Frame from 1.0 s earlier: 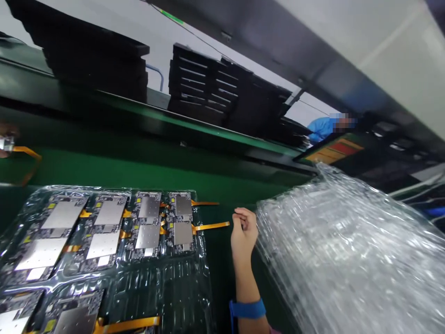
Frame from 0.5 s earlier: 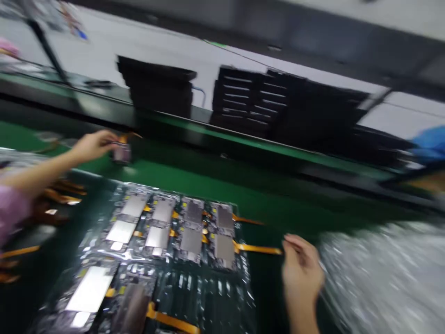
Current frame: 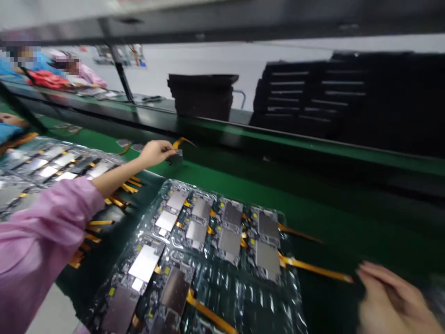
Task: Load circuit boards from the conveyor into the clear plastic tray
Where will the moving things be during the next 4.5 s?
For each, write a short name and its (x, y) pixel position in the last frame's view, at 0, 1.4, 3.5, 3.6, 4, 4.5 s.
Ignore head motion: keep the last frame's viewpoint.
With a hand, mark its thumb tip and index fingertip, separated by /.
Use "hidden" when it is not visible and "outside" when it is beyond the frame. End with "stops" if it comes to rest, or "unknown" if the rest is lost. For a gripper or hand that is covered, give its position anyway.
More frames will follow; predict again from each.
circuit board with orange ribbon cable: (175, 158) (218, 312) (223, 304) stops
circuit board with orange ribbon cable: (138, 148) (138, 148) (190, 157) (192, 162) (252, 265) outside
left hand: (176, 153)/(174, 153) (222, 287)/(229, 282) (190, 151)/(191, 149) (193, 154)/(192, 152) (239, 230)/(238, 224) outside
right hand: (357, 265)/(365, 266) (347, 271)/(354, 271) unknown

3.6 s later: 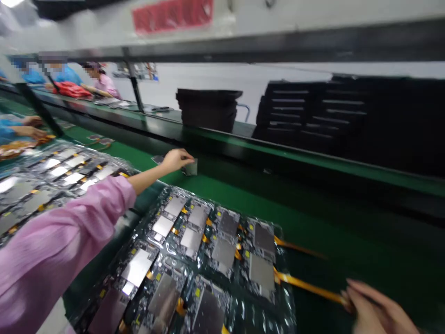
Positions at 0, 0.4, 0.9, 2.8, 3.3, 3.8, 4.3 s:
circuit board with orange ribbon cable: (191, 167) (236, 266) outside hidden outside stops
circuit board with orange ribbon cable: (159, 159) (159, 159) (159, 159) (183, 162) (182, 166) outside outside
left hand: (192, 160)/(191, 158) (229, 235)/(230, 229) outside (185, 157)/(185, 149) (189, 161)/(186, 159) (265, 325)/(270, 323) outside

